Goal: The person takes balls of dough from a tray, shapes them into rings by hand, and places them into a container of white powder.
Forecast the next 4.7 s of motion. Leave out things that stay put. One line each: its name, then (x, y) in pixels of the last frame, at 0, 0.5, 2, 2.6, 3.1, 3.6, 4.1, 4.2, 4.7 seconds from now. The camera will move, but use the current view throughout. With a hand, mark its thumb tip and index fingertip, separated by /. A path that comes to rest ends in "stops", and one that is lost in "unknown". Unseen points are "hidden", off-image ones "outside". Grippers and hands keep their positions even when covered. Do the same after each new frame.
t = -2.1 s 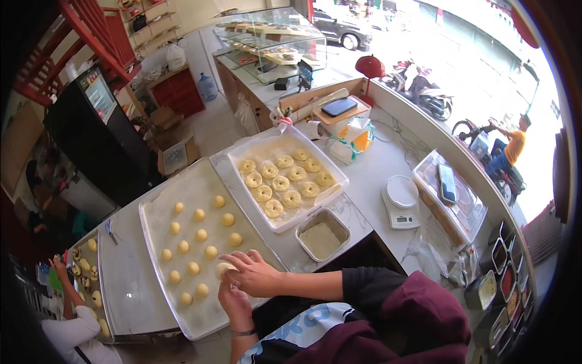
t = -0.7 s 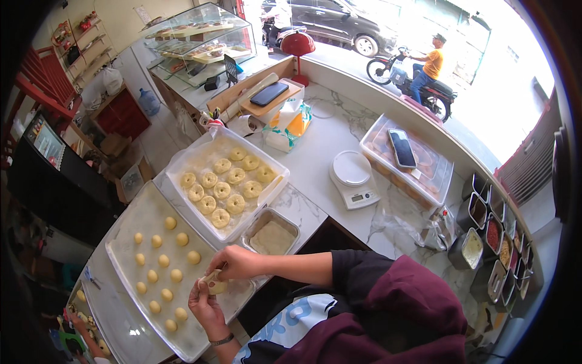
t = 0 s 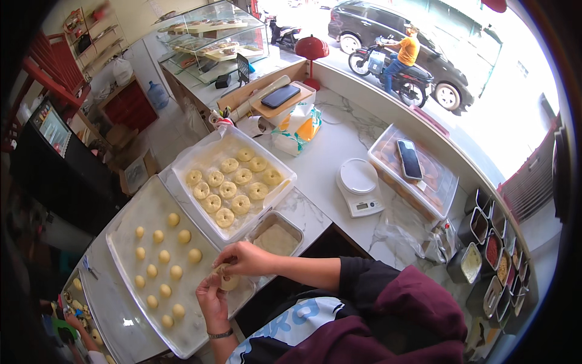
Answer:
pale yellow dough piece: (226, 278) (218, 282) (216, 182) (217, 164) (208, 165) stops
left hand: (213, 276)/(216, 275) (202, 280)/(205, 278) (172, 277)/(180, 271) (176, 296)/(183, 292) (190, 289)/(195, 286) (200, 287)/(213, 279) (172, 355)/(176, 333) (179, 362)/(180, 342) (183, 358)/(183, 343)
right hand: (224, 272)/(216, 264) (220, 274)/(214, 268) (216, 180)/(214, 178) (216, 160)/(214, 152) (291, 236)/(282, 237) (269, 255)/(263, 247) (195, 325)/(175, 307) (196, 327)/(177, 309) (195, 320)/(178, 307)

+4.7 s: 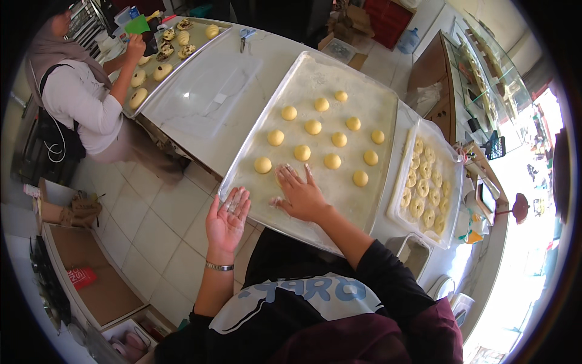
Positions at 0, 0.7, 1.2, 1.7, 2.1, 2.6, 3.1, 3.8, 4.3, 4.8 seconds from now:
pale yellow dough piece: (280, 181) (285, 178) (290, 184) (338, 192) (350, 200) (348, 211) (360, 215) stops
left hand: (216, 197)/(237, 190) (222, 198)/(238, 192) (282, 185)/(288, 185) (336, 194)/(341, 191) (343, 201)/(343, 187) (344, 205)/(347, 195) (359, 208)/(361, 202) (355, 203)/(355, 202) (364, 205)/(364, 209) (361, 205)/(360, 210)
right hand: (277, 197)/(282, 171) (294, 185)/(290, 179) (295, 199)/(299, 186) (342, 212)/(349, 194) (358, 216)/(362, 198) (360, 219)/(363, 203) (369, 216)/(368, 202) (370, 216)/(367, 205) (374, 220)/(373, 208) (371, 216)/(369, 203)

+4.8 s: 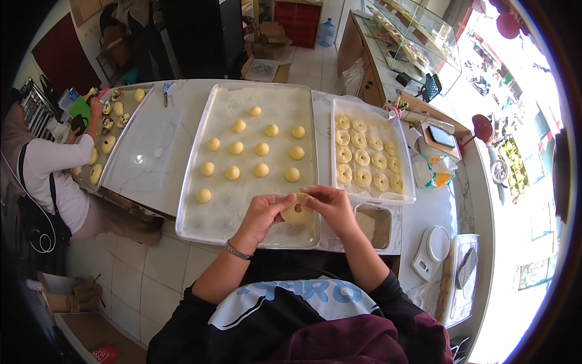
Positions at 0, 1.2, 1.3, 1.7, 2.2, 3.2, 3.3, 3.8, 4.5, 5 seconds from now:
pale yellow dough piece: (297, 209) (371, 134) (371, 135) (374, 128) stops
left hand: (290, 195)/(295, 201) (254, 166)/(259, 166) (250, 166)/(255, 167) (254, 171)/(259, 172) (274, 189)/(281, 191) (160, 244)/(176, 227) (161, 244)/(177, 228) (167, 238)/(177, 226) (171, 237)/(179, 227) (197, 221)/(208, 218)
right hand: (305, 202)/(301, 192) (371, 131)/(371, 129) (372, 134)/(373, 130) (396, 152)/(392, 147) (357, 244)/(357, 245) (212, 223)/(202, 196) (212, 225)/(202, 198) (209, 223)/(200, 198) (218, 195)/(211, 197) (213, 209)/(210, 197)

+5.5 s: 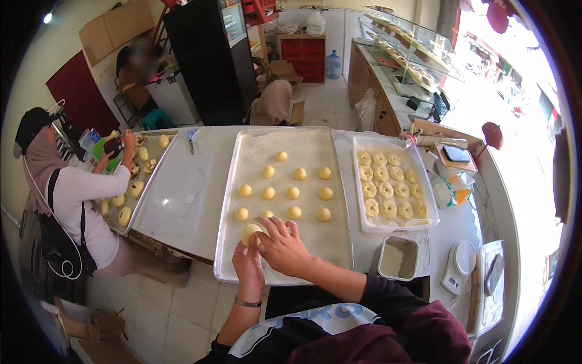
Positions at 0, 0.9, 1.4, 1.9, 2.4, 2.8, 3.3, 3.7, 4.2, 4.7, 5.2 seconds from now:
pale yellow dough piece: (252, 235) (326, 242) (329, 245) (333, 243) (334, 246) (334, 248) (329, 243) (333, 247) (328, 246) (337, 246) (355, 224)
left hand: (252, 238)/(253, 234) (318, 240)/(316, 228) (322, 238)/(324, 234) (324, 234)/(328, 233) (322, 235)/(325, 235) (324, 238)/(327, 237) (319, 234)/(323, 235) (324, 238)/(327, 239) (321, 235)/(325, 236) (330, 237)/(331, 240) (337, 214)/(344, 213)
right hand: (262, 251)/(259, 235) (327, 241)/(323, 228) (338, 238)/(333, 228) (347, 237)/(342, 229) (344, 242)/(339, 234) (344, 239)/(339, 231) (339, 243)/(336, 232) (341, 240)/(337, 229) (339, 246)/(335, 235) (343, 246)/(338, 232) (352, 229)/(346, 224)

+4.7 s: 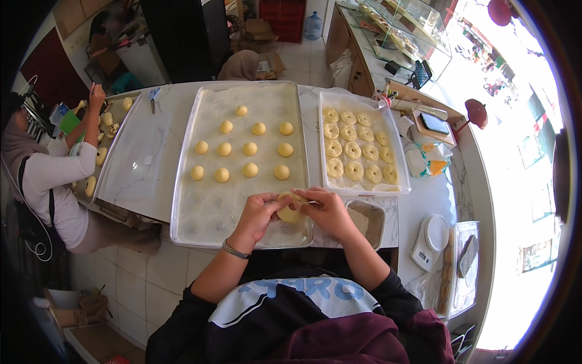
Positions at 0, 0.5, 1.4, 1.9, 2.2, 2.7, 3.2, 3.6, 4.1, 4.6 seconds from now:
pale yellow dough piece: (291, 207) (314, 182) (379, 122) stops
clear plastic container lid: (137, 160) (137, 160) (137, 160) (137, 160) (137, 160) (137, 160) (137, 160) (134, 160) (131, 192) (111, 181)
left hand: (287, 198)/(289, 200) (294, 172)/(303, 171) (247, 172)/(254, 172) (247, 175)/(254, 175) (239, 185)/(246, 184) (252, 202)/(259, 202) (142, 197)/(133, 217) (144, 192)/(129, 219) (131, 239)/(133, 237) (99, 256)/(101, 253)
right hand: (301, 208)/(296, 192) (312, 190)/(306, 183) (382, 125)/(380, 118) (380, 133)/(376, 129) (381, 134)/(377, 130) (401, 195)/(399, 192) (397, 212)/(398, 206) (388, 205)/(389, 197) (405, 198)/(407, 189) (400, 173)/(401, 164)

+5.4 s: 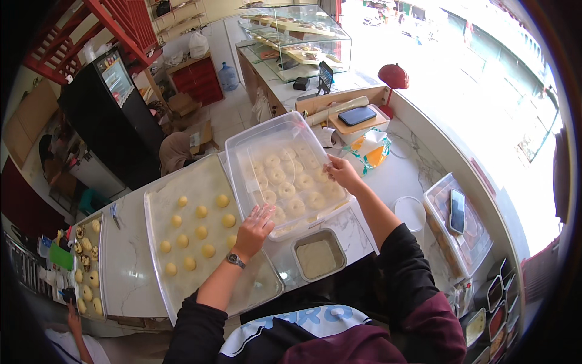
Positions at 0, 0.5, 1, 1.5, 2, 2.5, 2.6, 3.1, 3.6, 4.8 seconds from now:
clear plastic container lid: (284, 173) (291, 181) (293, 185) (291, 187) (290, 186) (288, 184) (291, 183) (287, 191) (285, 202) (287, 215)
left hand: (269, 225)/(268, 225) (284, 230)/(272, 214) (265, 225)/(259, 215) (268, 232)/(257, 220) (276, 240)/(271, 239) (265, 233)/(262, 233) (263, 228)/(261, 227) (261, 223)/(256, 222) (232, 168)/(235, 176) (240, 165)/(238, 176)
right hand: (326, 166)/(324, 157) (329, 163)/(329, 161) (336, 174)/(336, 169) (336, 177)/(333, 172) (334, 210)/(338, 210) (346, 194)/(346, 196) (349, 189)/(347, 192) (338, 183)/(334, 184) (298, 139)/(303, 146) (265, 153)/(277, 151)

